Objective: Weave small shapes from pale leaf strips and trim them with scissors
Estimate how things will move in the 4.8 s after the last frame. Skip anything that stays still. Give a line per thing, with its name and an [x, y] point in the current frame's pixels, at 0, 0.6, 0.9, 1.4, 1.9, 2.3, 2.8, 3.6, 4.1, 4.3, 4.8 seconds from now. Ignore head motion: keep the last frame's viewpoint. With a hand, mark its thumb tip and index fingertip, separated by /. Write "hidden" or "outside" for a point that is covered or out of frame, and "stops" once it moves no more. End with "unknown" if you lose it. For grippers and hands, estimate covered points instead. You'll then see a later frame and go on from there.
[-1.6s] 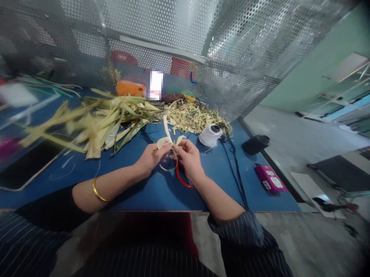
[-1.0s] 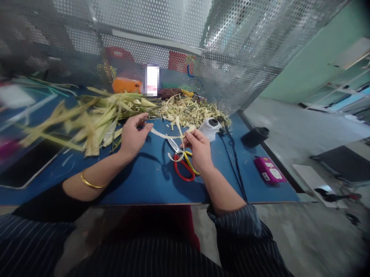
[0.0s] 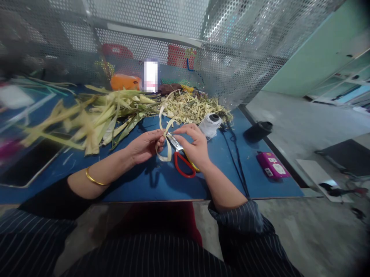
pale woven leaf strips: [165, 135] [169, 140] [165, 138] [167, 144] [168, 149] [160, 142] [161, 138] [171, 139] [171, 139] [164, 137] [164, 136]
left hand: [166, 132]/[165, 135] [171, 140]/[172, 141] [167, 135]/[168, 137] [172, 144]/[170, 150] [171, 150]/[168, 155] [167, 135]/[167, 139] [168, 133]/[169, 136] [172, 139]/[174, 143] [175, 140]/[173, 141] [167, 132]/[166, 133] [169, 136]/[167, 138]
right hand: [177, 135]/[175, 134] [170, 141]/[171, 145] [169, 142]/[169, 136] [179, 137]/[174, 128] [170, 146]/[168, 148] [166, 153]/[161, 152] [163, 152]/[155, 150] [176, 136]/[176, 142] [176, 134]/[176, 139] [172, 137]/[175, 138] [169, 148]/[164, 146]

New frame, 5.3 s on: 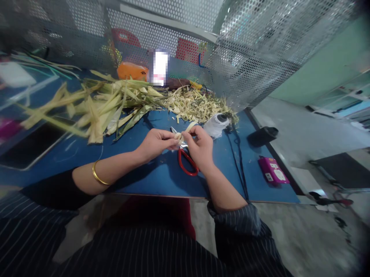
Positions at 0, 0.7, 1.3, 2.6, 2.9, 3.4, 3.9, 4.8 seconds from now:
pale woven leaf strips: [180, 137] [176, 133] [174, 132] [175, 133] [175, 134] [179, 145] [182, 152] [177, 144]
left hand: [181, 142]/[183, 143] [178, 132]/[176, 135] [177, 133]/[176, 135] [175, 135]/[172, 134] [177, 137]/[173, 130] [176, 147]/[177, 119] [182, 160]/[179, 165] [181, 143]/[181, 147]
right hand: [184, 132]/[187, 138] [179, 137]/[180, 136] [183, 130]/[181, 134] [183, 139]/[184, 148] [181, 138]/[184, 148] [179, 134]/[180, 141] [186, 129]/[186, 137] [182, 134]/[184, 142]

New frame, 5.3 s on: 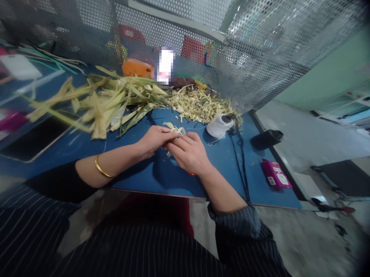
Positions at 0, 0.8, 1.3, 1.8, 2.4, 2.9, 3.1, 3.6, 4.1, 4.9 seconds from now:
pale woven leaf strips: [175, 131] [174, 128] [173, 127] [176, 129] [180, 137] [181, 142] [180, 142] [182, 146] [179, 126] [176, 127]
left hand: [181, 135]/[176, 141] [181, 130]/[179, 134] [179, 127]/[179, 133] [181, 127]/[178, 134] [186, 137]/[181, 144] [188, 145]/[179, 152] [187, 146]/[179, 155] [188, 150]/[183, 157] [182, 131]/[184, 130] [182, 132]/[182, 131]
right hand: [172, 149]/[168, 147] [175, 144]/[171, 143] [175, 154]/[169, 154] [181, 135]/[180, 141] [186, 131]/[184, 133] [192, 129]/[195, 122] [183, 134]/[182, 138] [185, 133]/[185, 135] [176, 138]/[175, 144] [185, 133]/[184, 135]

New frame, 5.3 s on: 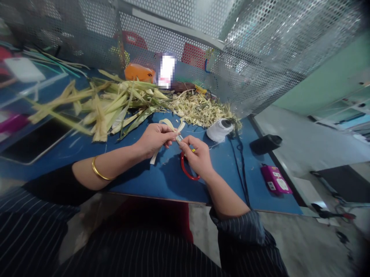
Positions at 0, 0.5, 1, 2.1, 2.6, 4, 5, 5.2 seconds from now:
pale woven leaf strips: [176, 132] [178, 141] [180, 145] [177, 130] [177, 132] [177, 136] [181, 140] [180, 138]
left hand: [180, 134]/[176, 139] [186, 142]/[180, 150] [186, 150]/[180, 156] [183, 135]/[182, 134] [180, 134]/[182, 133] [179, 136]/[181, 136] [182, 140]/[183, 140] [183, 140]/[183, 140]
right hand: [180, 142]/[182, 150] [185, 136]/[187, 142] [183, 138]/[182, 142] [176, 143]/[179, 152] [186, 137]/[186, 138] [189, 134]/[184, 141] [184, 140]/[183, 144] [183, 140]/[183, 145]

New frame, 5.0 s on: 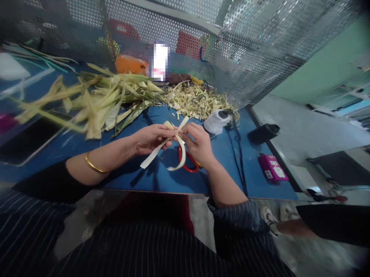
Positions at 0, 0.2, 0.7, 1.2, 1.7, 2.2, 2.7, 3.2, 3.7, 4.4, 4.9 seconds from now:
pale woven leaf strips: [177, 133] [176, 131] [173, 126] [175, 130] [180, 127] [175, 131] [173, 136] [180, 149] [170, 131] [173, 132] [174, 130]
left hand: [178, 133]/[179, 133] [178, 133]/[179, 133] [177, 125]/[178, 127] [178, 131]/[181, 121] [151, 101]/[160, 101] [178, 132]/[178, 136] [180, 135]/[177, 140] [181, 151]/[177, 159] [173, 127]/[177, 132] [179, 130]/[180, 133] [175, 126]/[177, 127]
right hand: [180, 133]/[179, 137] [179, 133]/[179, 138] [186, 125]/[181, 128] [178, 131]/[177, 132] [186, 128]/[185, 132] [181, 131]/[179, 133] [180, 132]/[181, 133] [176, 133]/[180, 138] [169, 148]/[165, 149] [162, 148]/[156, 146] [184, 129]/[183, 134]

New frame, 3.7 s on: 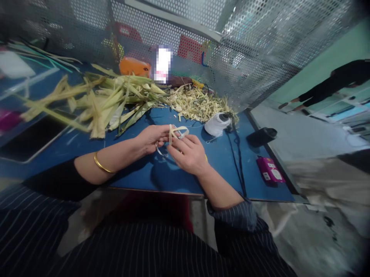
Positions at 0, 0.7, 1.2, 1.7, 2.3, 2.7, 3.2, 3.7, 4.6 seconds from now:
pale woven leaf strips: [173, 132] [177, 133] [177, 131] [180, 133] [171, 125] [181, 133] [182, 139] [181, 136] [181, 132]
left hand: [176, 129]/[180, 133] [182, 132]/[183, 135] [179, 127]/[180, 129] [182, 132]/[185, 134] [173, 120]/[175, 124] [183, 130]/[182, 135] [185, 142]/[185, 147] [185, 134]/[181, 139] [184, 134]/[183, 132]
right hand: [172, 149]/[168, 149] [165, 149]/[159, 147] [187, 131]/[186, 135] [182, 132]/[180, 137] [187, 140]/[180, 130] [191, 131]/[187, 131] [185, 131]/[187, 139] [183, 131]/[187, 139] [182, 129]/[185, 139]

